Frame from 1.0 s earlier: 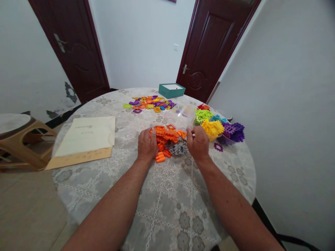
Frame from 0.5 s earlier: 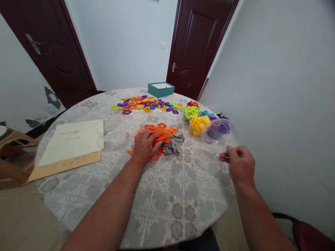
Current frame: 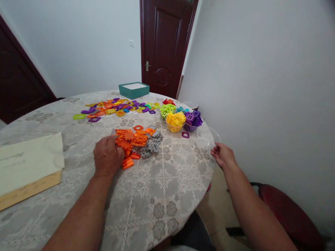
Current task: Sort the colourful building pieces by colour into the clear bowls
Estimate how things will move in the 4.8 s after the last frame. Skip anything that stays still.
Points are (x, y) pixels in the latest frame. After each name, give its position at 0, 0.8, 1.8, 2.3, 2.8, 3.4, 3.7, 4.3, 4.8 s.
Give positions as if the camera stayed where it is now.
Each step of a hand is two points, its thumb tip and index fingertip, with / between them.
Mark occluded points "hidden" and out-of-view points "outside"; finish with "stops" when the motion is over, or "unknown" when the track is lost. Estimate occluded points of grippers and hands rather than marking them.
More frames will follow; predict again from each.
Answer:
clear bowl for yellow pieces: (175, 125) (175, 125) (171, 129) (150, 128) (138, 128) (135, 121) (140, 114) (159, 117) (73, 132)
left hand: (118, 147)/(119, 138) (124, 144)/(123, 141) (122, 144)/(123, 141) (126, 143)/(121, 135) (128, 143)/(116, 132) (124, 142)/(110, 133) (121, 142)/(114, 134) (139, 150)/(134, 141) (136, 150)/(133, 135)
right hand: (214, 143)/(217, 145) (184, 130)/(184, 132) (174, 130)/(174, 129) (156, 134)/(157, 138) (143, 139)/(142, 141) (141, 132)/(141, 137) (144, 128)/(144, 134) (158, 125)/(161, 128) (84, 131)/(89, 131)

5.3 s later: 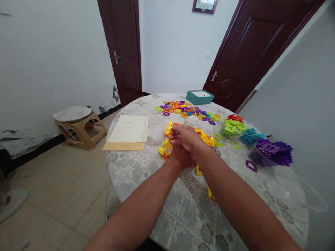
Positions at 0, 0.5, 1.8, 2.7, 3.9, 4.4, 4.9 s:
clear bowl for green pieces: (232, 130) (232, 130) (231, 128) (214, 131) (213, 122) (235, 127) (242, 123)
left hand: (196, 153)/(196, 141) (194, 147)/(195, 140) (197, 149)/(200, 144) (197, 148)/(192, 130) (200, 150)/(194, 130) (199, 149)/(195, 141) (198, 147)/(196, 139)
right hand: (171, 125)/(173, 129) (201, 180)/(202, 162) (237, 131)/(236, 133) (221, 138)/(223, 142) (213, 139)/(212, 144) (231, 144)/(231, 149) (245, 130)/(246, 129)

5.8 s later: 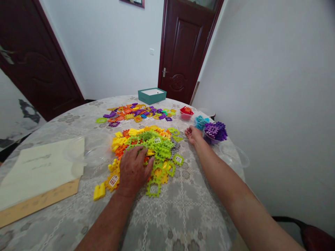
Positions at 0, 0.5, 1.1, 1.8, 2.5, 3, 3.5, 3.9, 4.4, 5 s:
purple square frame piece: (206, 149) (206, 149) (206, 149) (206, 149) (206, 149) (206, 146) (202, 149) (205, 151) (192, 150) (155, 148)
small lime green piece: hidden hidden (183, 144) (168, 143) (177, 152) (177, 152) (177, 152) (177, 152) (177, 152) hidden
left hand: (152, 158)/(149, 151) (152, 157)/(148, 150) (150, 157)/(148, 150) (153, 160)/(149, 148) (152, 158)/(148, 149) (151, 158)/(147, 149) (150, 159)/(148, 149) (149, 159)/(147, 150) (151, 160)/(150, 152) (145, 158)/(142, 147)

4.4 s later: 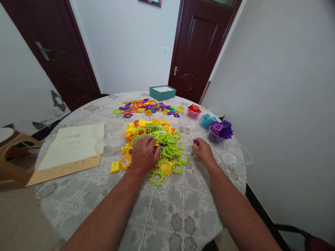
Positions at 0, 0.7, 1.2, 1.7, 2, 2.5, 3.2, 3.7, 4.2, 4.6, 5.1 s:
clear bowl for purple pieces: (220, 132) (220, 132) (220, 132) (219, 131) (219, 131) (218, 131) (202, 130) (166, 129) (163, 118) (178, 112) (225, 121)
purple square frame piece: (196, 144) (162, 138) (165, 139) (165, 139) (165, 139) (165, 139) (165, 139) hidden hidden hidden hidden
small purple ridged piece: hidden hidden hidden hidden hidden hidden (182, 129) (197, 132) stops
left hand: (158, 147)/(157, 141) (153, 145)/(151, 136) (154, 142)/(151, 135) (153, 142)/(151, 136) (152, 142)/(151, 136) (152, 143)/(151, 136) (152, 143)/(151, 137) (156, 143)/(146, 129) (157, 143)/(145, 130) (154, 143)/(149, 133) (182, 211)/(193, 179)
right hand: (195, 145)/(193, 141) (162, 142)/(161, 137) (177, 135)/(174, 133) (226, 131)/(231, 133) (224, 133)/(229, 133) (224, 134)/(227, 132) (209, 129)/(211, 129) (178, 127)/(179, 128) (175, 122)/(175, 126) (190, 119)/(191, 121) (233, 124)/(237, 123)

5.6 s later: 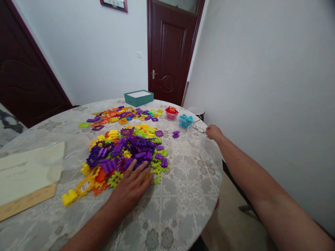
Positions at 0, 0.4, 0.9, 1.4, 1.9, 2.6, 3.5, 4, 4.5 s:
clear bowl for purple pieces: (205, 139) (212, 150) stops
clear bowl for blue pieces: (185, 122) (185, 122) (185, 122) (185, 122) (185, 122) (185, 122) (185, 122) (186, 118) (187, 115)
small purple ridged piece: (176, 134) (176, 134) (174, 133) hidden hidden (142, 138) hidden hidden hidden
left hand: (147, 184)/(154, 179) (164, 184)/(166, 173) (158, 180)/(159, 174) (159, 185)/(160, 171) (158, 187)/(159, 175) (158, 182)/(159, 173) (156, 179)/(158, 172) stops
right hand: (206, 131)/(206, 130) (182, 131)/(180, 128) (169, 137)/(172, 135) (170, 134)/(174, 132) (173, 137)/(174, 134) (139, 139)/(139, 135) (185, 114)/(184, 115) unknown

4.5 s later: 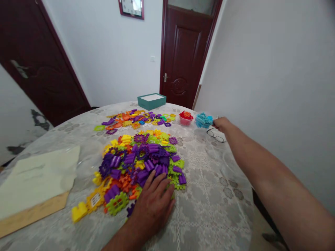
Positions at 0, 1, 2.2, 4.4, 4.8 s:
clear bowl for blue pieces: (204, 121) (152, 131) (158, 122) hidden hidden
clear bowl for red pieces: (185, 119) (185, 119) (185, 119) hidden (185, 110)
left hand: (171, 198)/(175, 189) (147, 171)/(128, 154) (157, 177)/(140, 155) (150, 179)/(149, 159) (151, 178)/(149, 160)
right hand: (208, 120)/(211, 122) (164, 135)/(165, 134) (170, 134)/(171, 137) unknown

